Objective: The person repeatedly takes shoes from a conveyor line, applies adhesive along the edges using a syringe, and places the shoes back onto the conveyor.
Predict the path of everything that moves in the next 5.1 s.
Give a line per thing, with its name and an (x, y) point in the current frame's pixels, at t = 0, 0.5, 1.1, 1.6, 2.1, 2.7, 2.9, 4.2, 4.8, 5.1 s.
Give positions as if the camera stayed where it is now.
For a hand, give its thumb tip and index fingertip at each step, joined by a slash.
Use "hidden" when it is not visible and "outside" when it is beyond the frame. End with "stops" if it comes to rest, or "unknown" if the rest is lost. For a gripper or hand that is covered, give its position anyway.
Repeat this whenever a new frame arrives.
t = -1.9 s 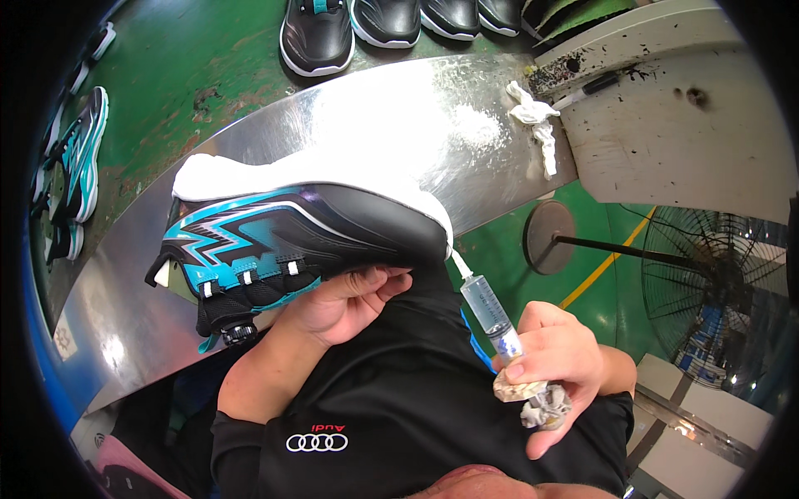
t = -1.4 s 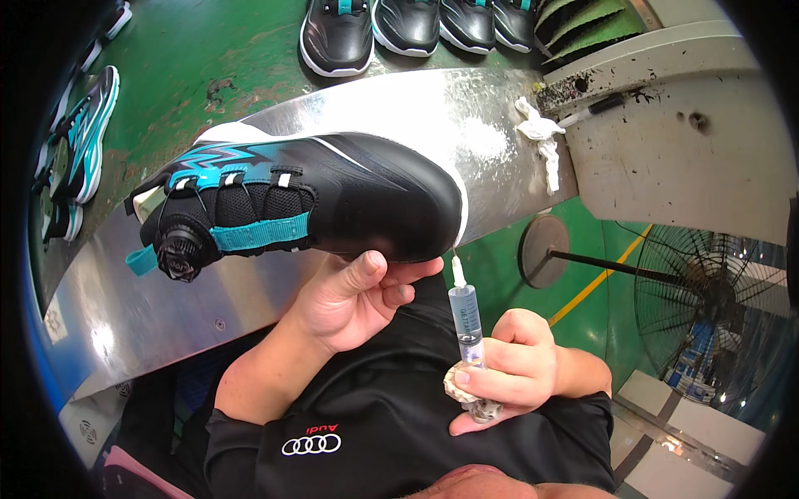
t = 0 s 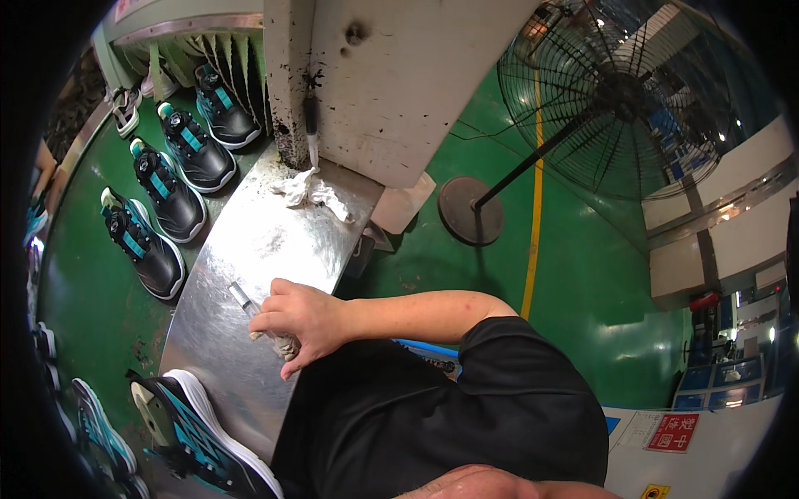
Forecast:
clear adhesive syringe with cloth-wrapped grip: (253, 311) (250, 304) (256, 302) (266, 297) (248, 301) (245, 306) (259, 289) (199, 351) (162, 439) (161, 441)
black and teal sneaker: (202, 443) (125, 316) (123, 293) (127, 280) stops
black and teal sneaker: (102, 430) (102, 430) (102, 430) (100, 421) (97, 417) (179, 452) (180, 448) (172, 438) (181, 471) (181, 474)
left hand: (248, 498)/(247, 455) (130, 377)/(134, 363) (144, 317)/(153, 328) (126, 464)/(125, 471) (112, 435)/(119, 429) (188, 481)/(192, 465) (153, 469)/(157, 455) (160, 449)/(131, 400) (200, 462)/(143, 428) (205, 466)/(146, 431)
right hand: (290, 373)/(256, 331) (281, 371)/(252, 323) (287, 355)/(261, 310) (295, 357)/(270, 309) (275, 365)/(251, 322) (275, 373)/(248, 325) (281, 357)/(256, 302) (305, 399)/(205, 344) (165, 466)/(144, 453) (160, 473)/(145, 449)

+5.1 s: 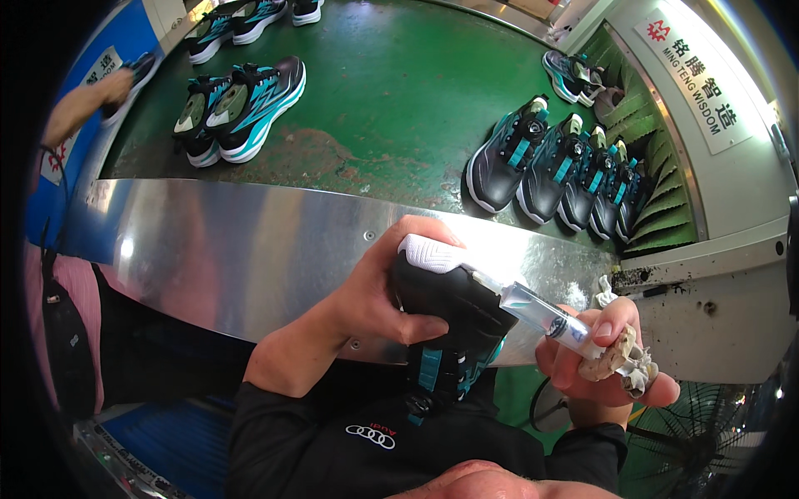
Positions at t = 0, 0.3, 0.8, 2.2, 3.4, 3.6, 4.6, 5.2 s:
clear adhesive syringe with cloth-wrapped grip: (562, 327) (565, 327) (552, 320) (512, 344) (504, 361) (500, 351) (485, 364) (510, 416)
black and teal sneaker: (449, 322) (447, 319) (452, 294) (434, 273) (377, 287) (344, 291) (398, 319) (420, 327)
left hand: (438, 336)/(447, 240) (433, 325)/(438, 231) (419, 291)/(421, 204) (342, 194)/(395, 184) (303, 192)/(329, 196) (255, 224)/(276, 223) (344, 417)/(349, 370) (392, 423)/(415, 380)
right hand: (680, 398)/(599, 334) (674, 402)/(602, 330) (645, 409)/(577, 327) (578, 422)/(528, 357) (551, 429)/(515, 373) (535, 424)/(509, 363) (506, 447)/(494, 380) (542, 492)/(521, 426)

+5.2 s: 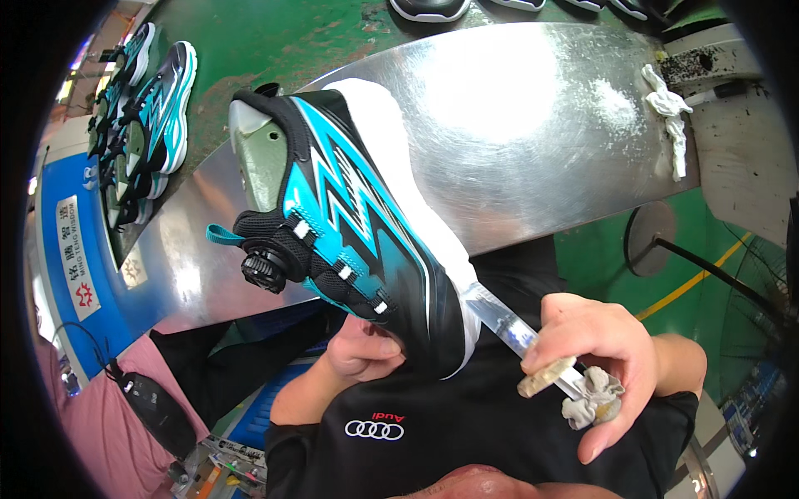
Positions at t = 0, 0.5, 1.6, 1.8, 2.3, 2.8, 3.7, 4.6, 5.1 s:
clear adhesive syringe with cloth-wrapped grip: (519, 337) (617, 356) (581, 319) (575, 323) (631, 225) (575, 164) (591, 174) (548, 128) (584, 139)
black and teal sneaker: (356, 225) (417, 211) (433, 148) (425, 153) (418, 254) (307, 251) outside stops
black and teal sneaker: (166, 112) (166, 112) (166, 112) (166, 112) (166, 112) (166, 112) (166, 112) (182, 132) (245, 178)
left hand: (387, 350)/(414, 282) (482, 277)/(512, 248) (504, 218)/(539, 186) (496, 222)/(537, 187) (429, 302)/(474, 239) (288, 355)/(308, 281) (249, 79)/(261, 64) (177, 182)/(144, 162) (179, 216)/(178, 170)
right hand: (567, 464)/(529, 363) (611, 484)/(623, 404) (545, 395)/(562, 363) (541, 398)/(560, 369) (568, 309)/(626, 249) (537, 236)/(568, 170) (545, 240)/(577, 179) (504, 220)/(535, 156) (545, 221)/(575, 149)

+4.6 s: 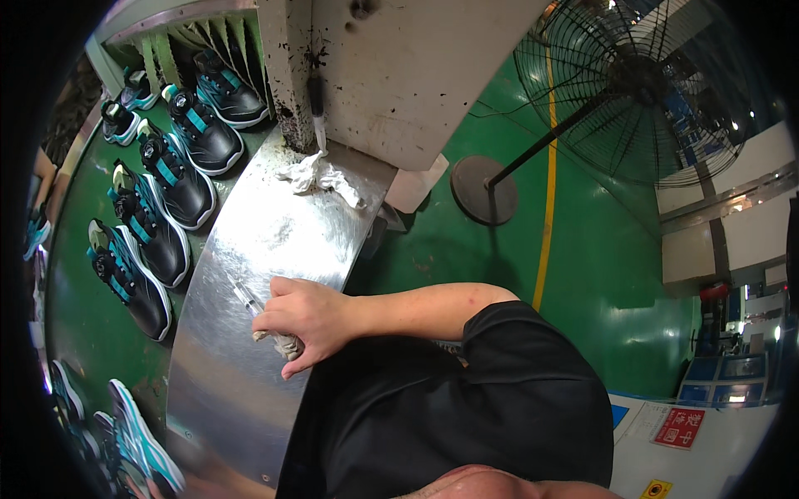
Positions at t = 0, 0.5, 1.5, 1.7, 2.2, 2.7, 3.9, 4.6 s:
clear adhesive syringe with cloth-wrapped grip: (255, 307) (269, 293) (236, 356) (213, 355) (176, 447) (176, 456) (200, 409) (242, 403)
black and teal sneaker: (144, 447) (194, 449) (205, 458) (206, 435) (213, 452) (214, 461) (194, 449) (200, 435)
left hand: (165, 474)/(141, 474) (184, 492)/(161, 468) (155, 462)/(141, 415) (180, 440)/(156, 393) (210, 462)/(162, 425) (218, 470)/(163, 435) (177, 462)/(150, 412) (158, 452)/(152, 407)
right hand: (291, 371)/(261, 332) (300, 355)/(271, 303) (310, 383)/(244, 322) (341, 403)/(227, 339) outside/(159, 463) outside/(161, 460) (260, 440)/(197, 416) (311, 429)/(244, 406)

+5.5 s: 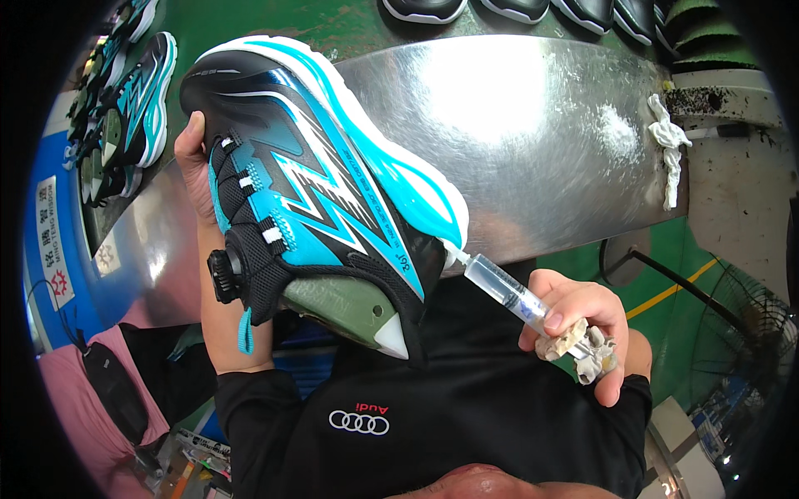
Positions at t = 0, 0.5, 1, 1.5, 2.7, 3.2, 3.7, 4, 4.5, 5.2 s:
clear adhesive syringe with cloth-wrapped grip: (519, 301) (509, 277) (476, 266) (471, 280) (586, 390) (622, 376) (605, 364) (586, 359) (573, 353) (578, 364)
black and teal sneaker: (325, 193) (302, 216) (283, 238) (312, 256) (397, 226) (430, 219) (437, 197) (436, 179) (431, 172) (424, 163)
left hand: (190, 115)/(236, 85) (175, 164)/(219, 141) (182, 280)/(193, 251) (268, 361)/(265, 307) (452, 332)/(493, 298) (494, 290)/(520, 264) (516, 260)/(548, 238) (519, 259)/(557, 229) (522, 259)/(557, 229) (485, 233)/(537, 225)
right hand: (605, 415)/(540, 325) (581, 393)/(528, 301) (528, 380)/(492, 292) (517, 398)/(484, 310) outside/(592, 428) (595, 496)/(618, 423) (552, 471)/(590, 417) (533, 436)/(563, 405) (523, 412)/(547, 392) (532, 438)/(558, 409)

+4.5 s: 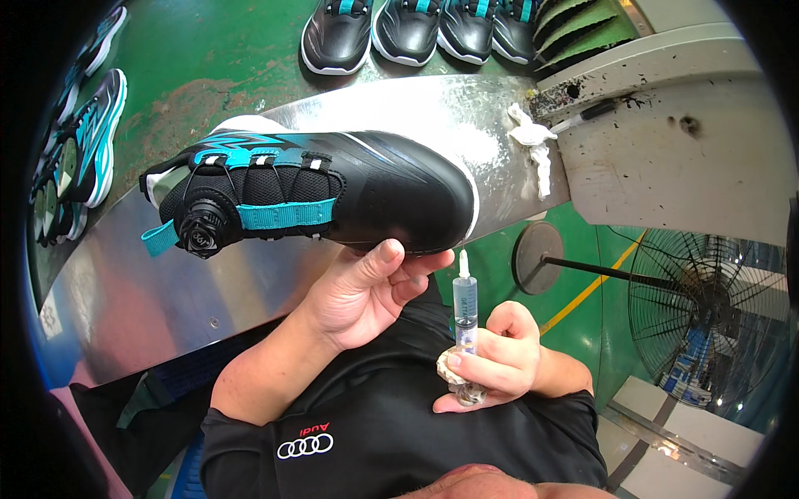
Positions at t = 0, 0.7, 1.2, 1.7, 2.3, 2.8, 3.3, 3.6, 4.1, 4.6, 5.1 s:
clear adhesive syringe with cloth-wrapped grip: (466, 324) (471, 330) (428, 185) (430, 178) (435, 173) (433, 187) (446, 173) (481, 164) (487, 183) (446, 192) (298, 214)
black and teal sneaker: (312, 190) (309, 188) (195, 256) (263, 42) hidden hidden hidden hidden hidden hidden hidden
black and teal sneaker: (96, 141) (96, 141) (96, 141) (96, 141) (96, 141) (109, 123) (167, 199) (212, 170) (232, 162) (167, 264) (176, 269)
left hand: (388, 243)/(416, 219) (361, 236)/(407, 225) (178, 343)/(214, 323) (227, 86)/(238, 80) (137, 164)/(129, 161) (126, 133)/(98, 125) (220, 266)/(169, 208) (161, 137)/(166, 135) (203, 81)/(191, 81) (160, 219)/(155, 134) (206, 266)/(173, 158)
right hand: (441, 392)/(449, 360) (455, 410)/(464, 372) (400, 262)/(419, 205) (403, 243)/(421, 190) (407, 242)/(430, 191) (410, 240)/(432, 186) (432, 218)/(447, 168) (469, 192)/(483, 150) (474, 216)/(482, 172) (546, 342)/(470, 162) (713, 344)/(318, 219)

